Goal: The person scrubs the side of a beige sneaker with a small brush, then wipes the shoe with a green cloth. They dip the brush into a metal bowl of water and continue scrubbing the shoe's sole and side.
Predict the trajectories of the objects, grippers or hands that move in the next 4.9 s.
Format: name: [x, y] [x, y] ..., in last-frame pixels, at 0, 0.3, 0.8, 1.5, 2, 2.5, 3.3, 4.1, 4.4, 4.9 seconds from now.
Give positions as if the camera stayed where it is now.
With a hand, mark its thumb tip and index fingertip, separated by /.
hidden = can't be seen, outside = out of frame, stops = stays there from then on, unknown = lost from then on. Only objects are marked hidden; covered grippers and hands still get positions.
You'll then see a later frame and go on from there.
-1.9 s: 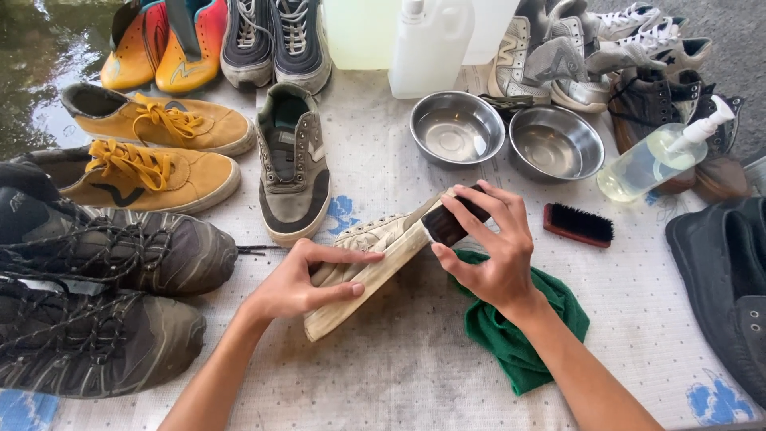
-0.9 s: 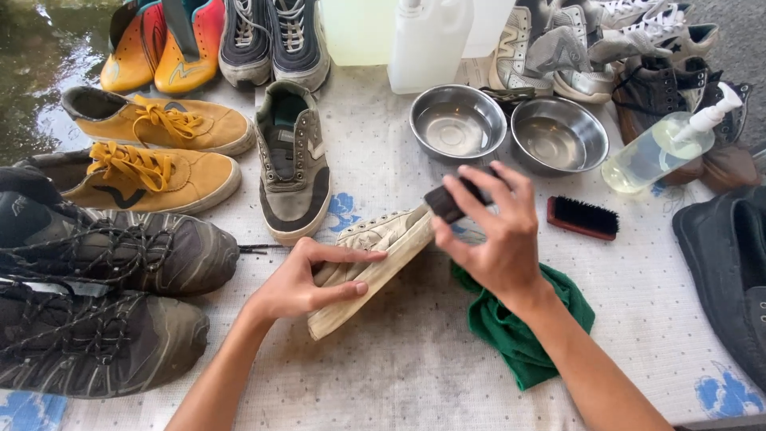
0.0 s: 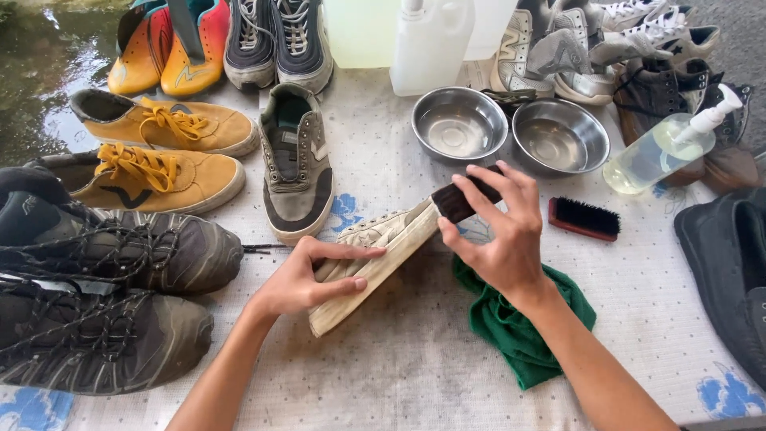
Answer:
small dark scrubbing brush: [468, 193] [466, 195] [452, 213] [473, 179] [451, 219] [463, 194] [443, 217] [454, 215] [452, 218] [469, 198]
right hand: [438, 225]/[448, 187] [433, 226]/[447, 188] [430, 241]/[441, 199] [452, 202]/[462, 169] [432, 254]/[435, 212] [434, 223]/[444, 186] [421, 248]/[427, 208] [434, 241]/[443, 201] [429, 243]/[436, 205] [440, 228]/[451, 191]

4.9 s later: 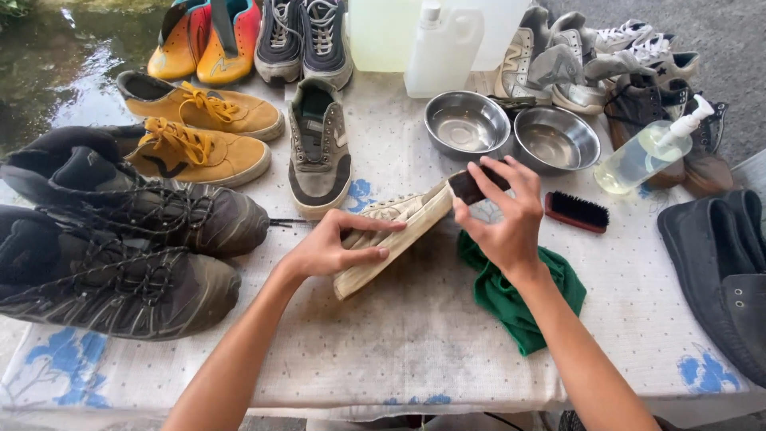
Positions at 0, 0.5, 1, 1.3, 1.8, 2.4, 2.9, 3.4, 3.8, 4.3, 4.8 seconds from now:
small dark scrubbing brush: [479, 181] [469, 193] [513, 142] [482, 110] [454, 116] [460, 132] stops
green cloth: [522, 290] [522, 290] [522, 290] [522, 290] [522, 290] [522, 290] [512, 259] [473, 192] [460, 194] [444, 202] [435, 222]
right hand: [451, 207]/[463, 174] [446, 215]/[458, 182] [502, 147]/[514, 116] [466, 121]/[478, 95] [446, 134]/[452, 111] [481, 189]/[487, 155] [519, 261]/[512, 236] [483, 170]/[476, 157] [477, 179]/[464, 167] [446, 199]/[438, 179] [427, 231]/[415, 215]

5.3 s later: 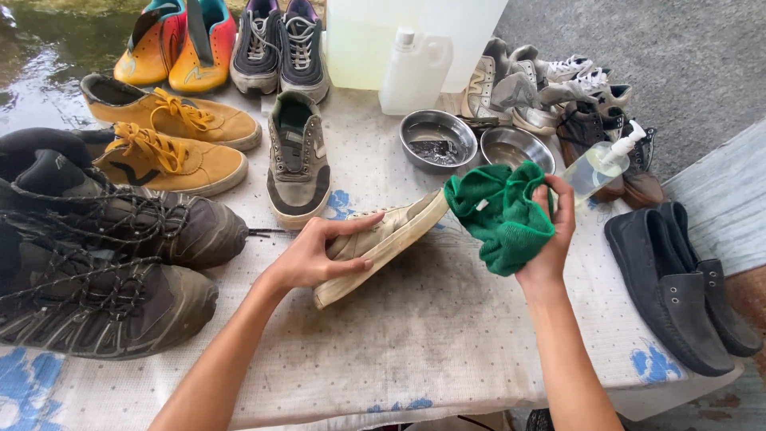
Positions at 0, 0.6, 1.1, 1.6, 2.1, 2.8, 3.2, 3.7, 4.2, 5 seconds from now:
beige sneaker: [378, 241] [377, 245] [362, 248] [375, 246] [382, 241] [380, 242] [379, 241] [380, 248] [381, 252] [431, 194]
green cloth: [500, 215] [440, 218] [409, 242] [450, 223] [466, 218] [463, 244] [469, 255] [512, 277] [537, 267] [537, 267]
left hand: [374, 263]/[386, 211] [375, 265]/[385, 215] [374, 265]/[380, 214] [373, 269]/[383, 216] [370, 269]/[382, 217] [368, 264]/[379, 215] [367, 263]/[378, 213] [370, 276]/[384, 225] [359, 264]/[370, 218] [348, 205]/[334, 165]
right hand: [539, 188]/[540, 178] [443, 198]/[439, 191] [394, 265]/[387, 251] [440, 233]/[434, 213] [478, 200]/[469, 181] [480, 203]/[475, 231] [448, 247]/[452, 228] [482, 258]/[502, 255] [436, 252]/[436, 214] [487, 221]/[521, 209]

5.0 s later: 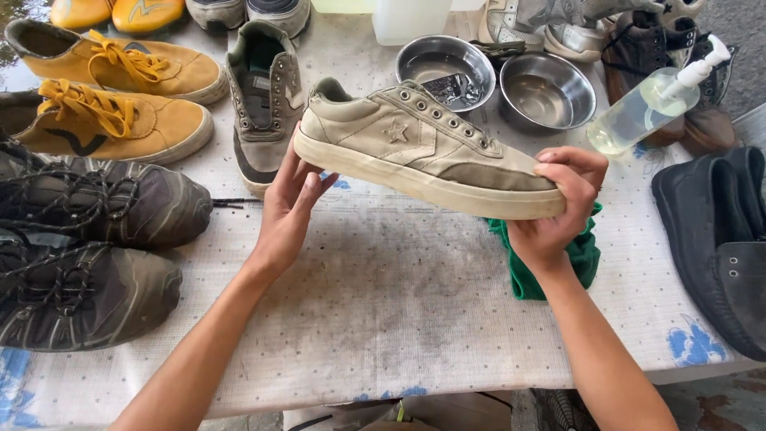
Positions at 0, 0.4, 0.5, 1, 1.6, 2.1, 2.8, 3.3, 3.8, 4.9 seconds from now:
beige sneaker: [421, 153] [412, 167] [416, 168] [417, 190] [418, 202] [412, 202] [413, 204] [431, 220] [430, 216] [404, 254]
left hand: [317, 171]/[301, 118] [320, 168]/[311, 132] [323, 167]/[319, 135] [333, 171]/[335, 140] [361, 201]/[353, 159] [452, 270]/[456, 252] [420, 251]/[436, 220] [406, 273]/[417, 172] [408, 275]/[394, 177] [429, 301]/[446, 163]
right hand: [494, 188]/[540, 171] [473, 212]/[520, 176] [471, 215]/[528, 174] [463, 228]/[498, 206] [465, 243]/[478, 226] [468, 234]/[470, 240] [489, 227]/[493, 230] [485, 243]/[512, 222] [463, 276]/[519, 196] [465, 253]/[502, 170]

